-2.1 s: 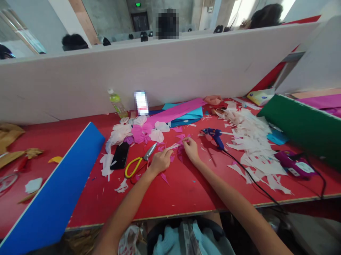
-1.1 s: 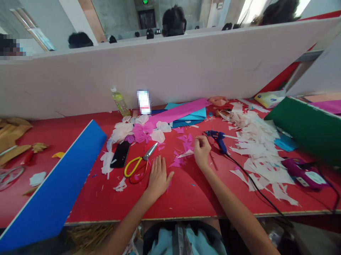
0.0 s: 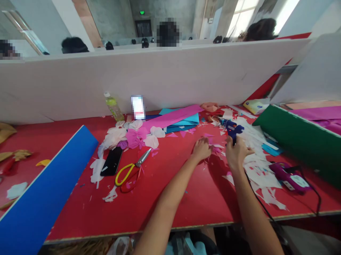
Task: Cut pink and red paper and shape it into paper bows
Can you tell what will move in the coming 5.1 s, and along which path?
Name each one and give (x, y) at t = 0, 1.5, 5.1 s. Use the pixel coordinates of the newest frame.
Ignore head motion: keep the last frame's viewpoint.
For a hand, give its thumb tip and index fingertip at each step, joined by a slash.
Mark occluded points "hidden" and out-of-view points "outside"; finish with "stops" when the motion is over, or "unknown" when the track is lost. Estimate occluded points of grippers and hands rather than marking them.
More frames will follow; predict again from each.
bunch of pink paper scraps: (214, 147) (213, 141) (203, 149)
left hand: (209, 146)/(205, 138) (191, 154)/(184, 144) unknown
right hand: (230, 138)/(229, 141) (226, 139)/(224, 142) (199, 138)/(194, 145)

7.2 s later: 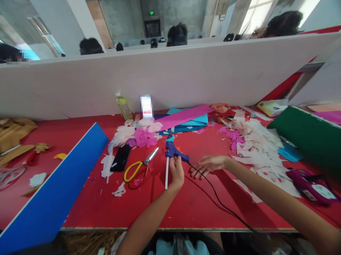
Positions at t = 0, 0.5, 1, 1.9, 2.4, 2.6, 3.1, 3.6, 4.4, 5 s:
blue hot glue gun: (174, 151) (172, 150) (185, 145) (221, 136) (238, 132) stops
large pink paper sheet: (182, 116) (182, 116) (182, 116) (182, 116) (182, 116) (182, 116) (182, 116) (168, 115) (155, 108) (164, 121)
left hand: (178, 157)/(180, 155) (176, 155)/(178, 153) (189, 150)/(189, 150) (179, 153)/(183, 148) (170, 145)/(174, 142) (158, 134)/(161, 128) (163, 130)/(164, 126) (161, 115)/(162, 115) (139, 102)/(140, 104) (163, 139)/(167, 136)
right hand: (200, 159)/(194, 164) (217, 133)/(213, 133) (207, 139)/(204, 138) unknown

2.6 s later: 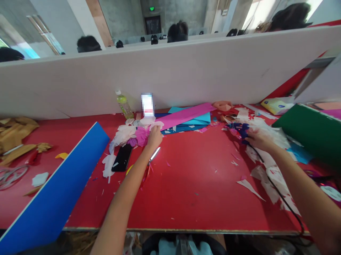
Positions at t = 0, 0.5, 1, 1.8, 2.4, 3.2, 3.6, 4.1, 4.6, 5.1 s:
large pink paper sheet: (184, 115) (184, 115) (170, 114) (156, 106) (165, 120) (183, 154) (184, 156) (182, 157) (183, 157) (184, 163)
left hand: (159, 133)/(162, 127) (164, 129)/(165, 125) (162, 114)/(163, 114) (140, 100)/(140, 102) (164, 138)/(169, 135) (157, 162)/(157, 148) (149, 148)/(151, 147) (145, 147)/(146, 148) (146, 154)/(149, 154) (150, 159)/(152, 162)

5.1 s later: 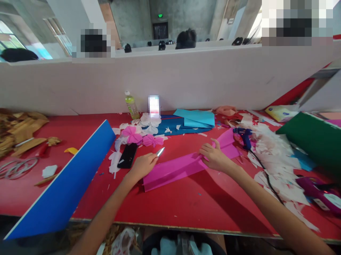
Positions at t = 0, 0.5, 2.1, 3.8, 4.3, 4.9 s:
large pink paper sheet: (189, 163) (197, 173) hidden (201, 156) stops
scissors with yellow and red handles: (149, 164) (149, 164) (142, 169) (131, 169) stops
red heart-shaped cutout: hidden hidden (142, 152) (143, 152) (141, 149) (165, 175)
left hand: (157, 157)/(157, 160) (168, 162)/(167, 162) (143, 167)/(140, 163) (149, 159)/(145, 156) (136, 149)/(137, 141) (165, 167)/(169, 161)
right hand: (203, 155)/(201, 156) (219, 183)/(213, 183) unknown

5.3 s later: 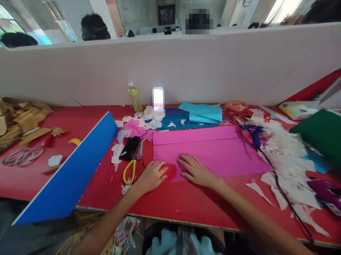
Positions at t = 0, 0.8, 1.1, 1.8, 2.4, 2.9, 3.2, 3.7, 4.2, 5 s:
scissors with yellow and red handles: (136, 161) (136, 161) (140, 158) (138, 167) (134, 172) (137, 170) (139, 163) (143, 162) (144, 161) (146, 161)
red heart-shaped cutout: (168, 171) (166, 170) (164, 170) (167, 173) (185, 135) (191, 130) stops
left hand: (165, 173)/(169, 167) (161, 177)/(171, 169) (143, 168)/(140, 166) (133, 172)/(131, 170) (127, 175)/(127, 176) (122, 176)/(126, 178) (125, 169)/(129, 172) (129, 167)/(132, 170) (130, 167)/(132, 169) (131, 164)/(135, 168)
right hand: (183, 173)/(178, 161) (185, 174)/(173, 170) (185, 174)/(174, 170) (176, 183)/(174, 171) (185, 146)/(183, 140) (170, 179)/(167, 175) stops

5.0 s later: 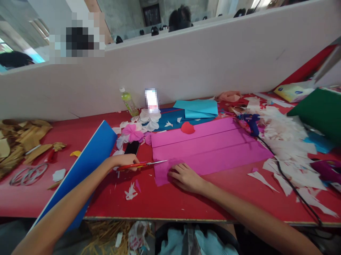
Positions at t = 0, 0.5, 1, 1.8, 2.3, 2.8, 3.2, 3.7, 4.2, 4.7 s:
scissors with yellow and red handles: (142, 165) (142, 164) (147, 163) (149, 163) (150, 163) (148, 162) (152, 162) (155, 162) (155, 161) (158, 160)
left hand: (132, 170)/(137, 172) (133, 168)/(135, 171) (137, 167)/(140, 170) (141, 168)/(144, 171) (141, 168)/(141, 171) (138, 166)/(142, 170) (143, 167)/(146, 170) (147, 168)/(148, 171) (146, 167)/(148, 170) (150, 168)/(150, 170)

